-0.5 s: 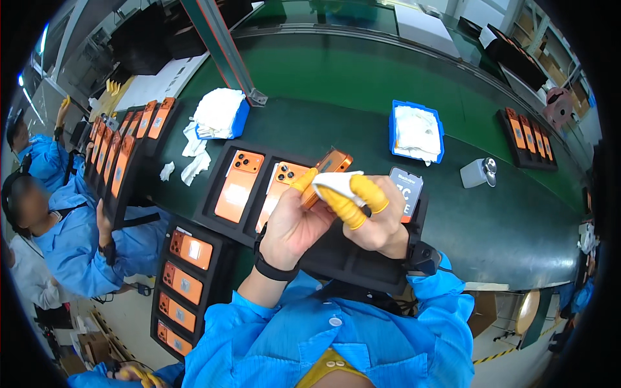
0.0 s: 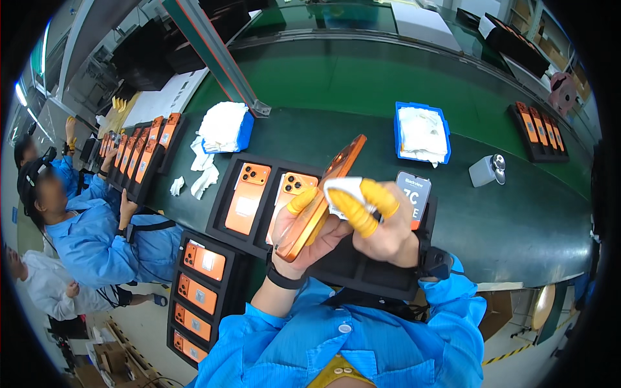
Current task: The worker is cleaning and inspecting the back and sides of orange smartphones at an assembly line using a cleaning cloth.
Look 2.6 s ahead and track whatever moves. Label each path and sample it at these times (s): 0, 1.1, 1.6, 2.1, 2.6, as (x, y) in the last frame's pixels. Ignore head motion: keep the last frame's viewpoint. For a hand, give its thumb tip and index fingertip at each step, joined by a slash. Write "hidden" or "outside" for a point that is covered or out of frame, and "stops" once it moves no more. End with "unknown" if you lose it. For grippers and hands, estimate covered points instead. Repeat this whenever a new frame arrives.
orange smartphone: (321, 197) (381, 202) stops
orange smartphone: (284, 202) (284, 202) (284, 202) (284, 202) (356, 224)
white cleaning cloth: (343, 191) (494, 136) (501, 163) (509, 159) (410, 185)
left hand: (305, 188)/(337, 182) (340, 239)/(333, 217) (354, 290)/(362, 274) (324, 259)/(307, 244) (354, 263)/(341, 242)
right hand: (357, 217)/(337, 192) (494, 167)/(492, 136) (506, 182)/(505, 169) (508, 181)/(505, 157) (430, 208)/(410, 184)

